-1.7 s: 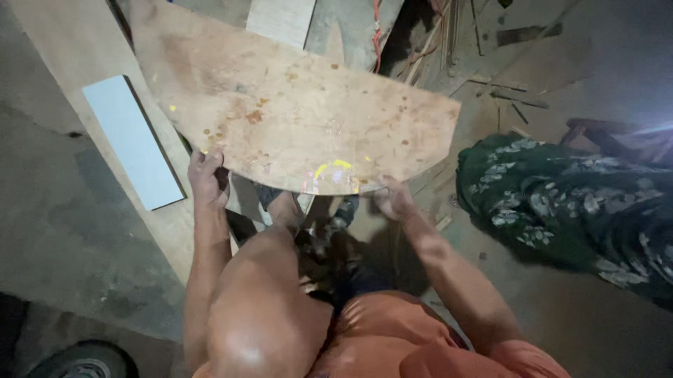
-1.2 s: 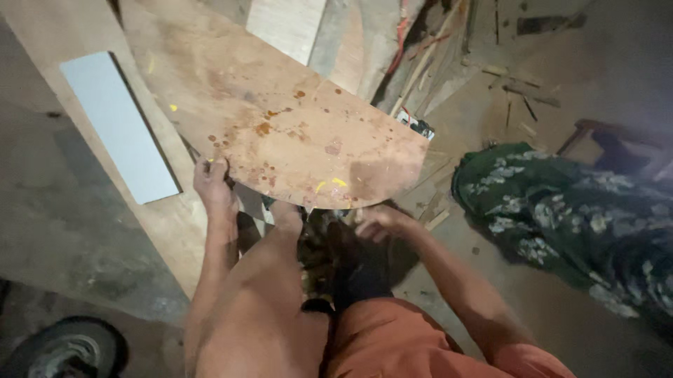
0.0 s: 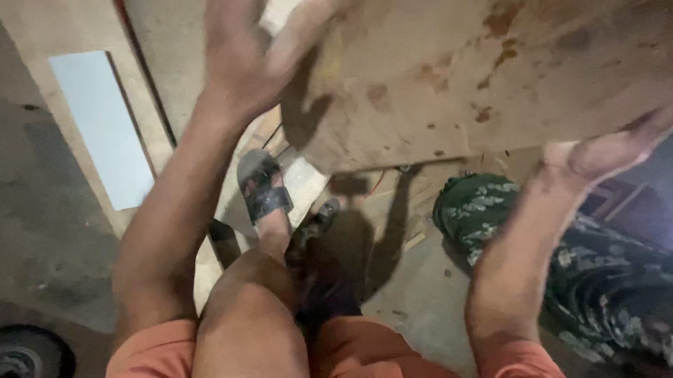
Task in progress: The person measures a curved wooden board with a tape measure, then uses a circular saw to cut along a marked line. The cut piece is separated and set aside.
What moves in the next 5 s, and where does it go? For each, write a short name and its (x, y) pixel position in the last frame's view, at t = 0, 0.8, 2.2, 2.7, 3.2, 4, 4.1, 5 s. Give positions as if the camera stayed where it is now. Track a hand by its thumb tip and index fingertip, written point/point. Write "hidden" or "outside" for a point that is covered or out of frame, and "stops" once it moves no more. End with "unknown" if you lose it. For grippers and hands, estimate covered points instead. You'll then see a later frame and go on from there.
semicircular plywood board: (473, 73) (318, 114) (300, 100) (282, 104) (278, 119) stops
right hand: (663, 109)/(660, 51) (401, 159)/(388, 143) (373, 166)/(360, 164) (361, 178)/(349, 177) (328, 206)/(328, 207) (322, 234)/(323, 223) (319, 236)/(321, 225) (315, 236)/(321, 221)

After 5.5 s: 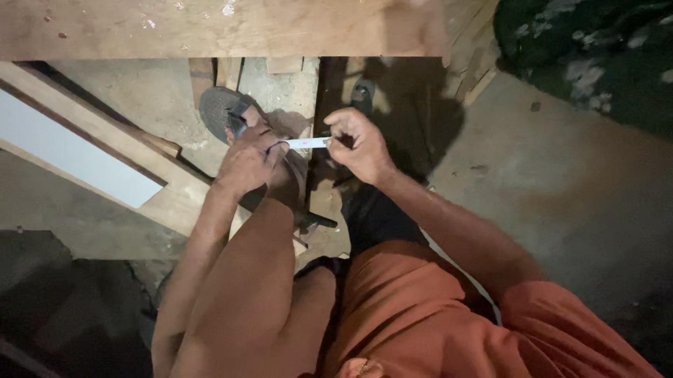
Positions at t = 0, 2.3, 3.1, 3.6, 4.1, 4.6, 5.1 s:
blue and white tape measure: (263, 143) (305, 125) (309, 122) (314, 119) (321, 115) (324, 112) (324, 109)
left hand: (284, 147)/(279, 142) (311, 97)/(309, 91) (315, 93)/(312, 89) (320, 90)/(319, 84) (327, 84)/(326, 81) (330, 80)/(329, 76) (331, 77)/(328, 73)

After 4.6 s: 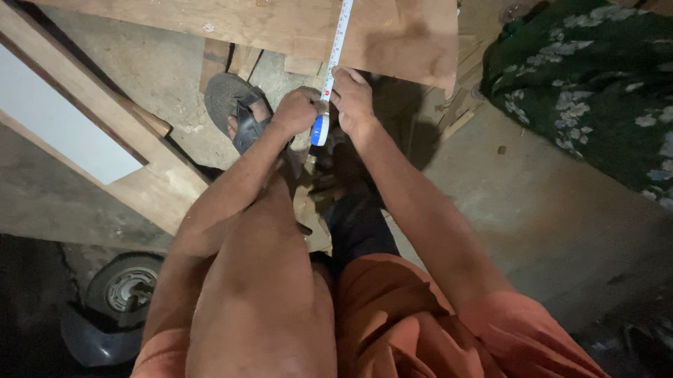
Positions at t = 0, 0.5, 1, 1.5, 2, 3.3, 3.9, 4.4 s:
blue and white tape measure: (320, 129) (321, 127) (311, 127) (312, 128) (313, 125) (301, 120) (303, 122) (303, 125)
left hand: (330, 101)/(329, 97) (331, 99)/(329, 94) (324, 102)/(323, 97) (326, 101)/(322, 96) (328, 98)/(324, 93) (314, 89)/(309, 83) (314, 92)/(310, 86) (312, 95)/(308, 88)
right hand: (331, 51)/(326, 51) (333, 48)/(328, 48) (321, 50)/(317, 50) (322, 53)/(318, 51) (324, 50)/(319, 49) (306, 52)/(301, 52) (310, 58)/(306, 58) (311, 59)/(307, 57)

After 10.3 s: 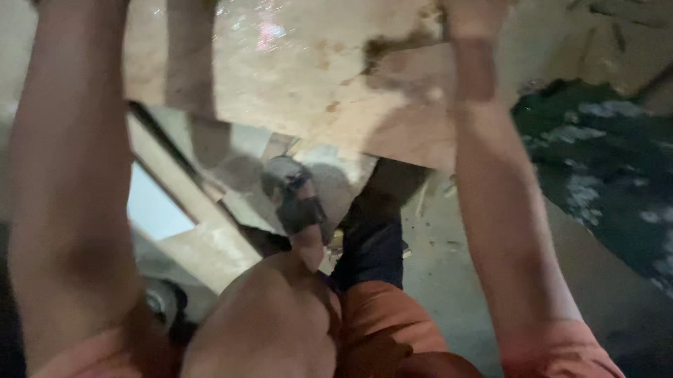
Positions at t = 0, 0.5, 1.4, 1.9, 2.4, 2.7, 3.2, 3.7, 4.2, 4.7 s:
semicircular plywood board: (294, 68) (294, 68) (294, 68) (294, 68) (294, 68) (294, 68) (319, 69) (328, 105) (305, 112) (318, 114)
blue and white tape measure: hidden (323, 197) (338, 192) (343, 193) (390, 183) (465, 145) (453, 173) (432, 203) (422, 226) (416, 217)

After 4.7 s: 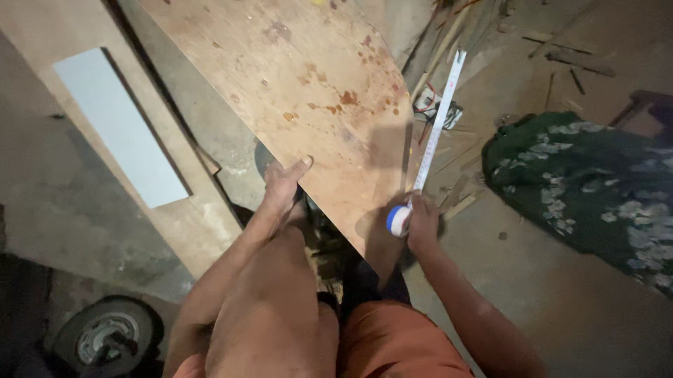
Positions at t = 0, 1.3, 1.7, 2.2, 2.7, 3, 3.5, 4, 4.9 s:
semicircular plywood board: (305, 100) (345, 103) (343, 93) (401, 117) (350, 96) (318, 86) (326, 91) (366, 97) (366, 97)
blue and white tape measure: (399, 219) (445, 135) (445, 154) (524, 132) (470, 142) (446, 137) (454, 138) (368, 225) (351, 197)
left hand: (309, 160)/(304, 151) (306, 134)/(301, 125) (285, 125)/(272, 97) (325, 121)/(324, 94) (340, 145)/(335, 112) (320, 172)/(324, 158) (301, 121)/(300, 105) (298, 166)/(295, 159) (199, 175)/(193, 167)
right hand: (417, 192)/(408, 199) (469, 93)/(457, 95) (462, 117)/(452, 126) (536, 94)/(525, 101) (482, 106)/(472, 117) (460, 100)/(451, 112) (475, 105)/(470, 102) (366, 201)/(359, 200) (327, 178)/(349, 128)

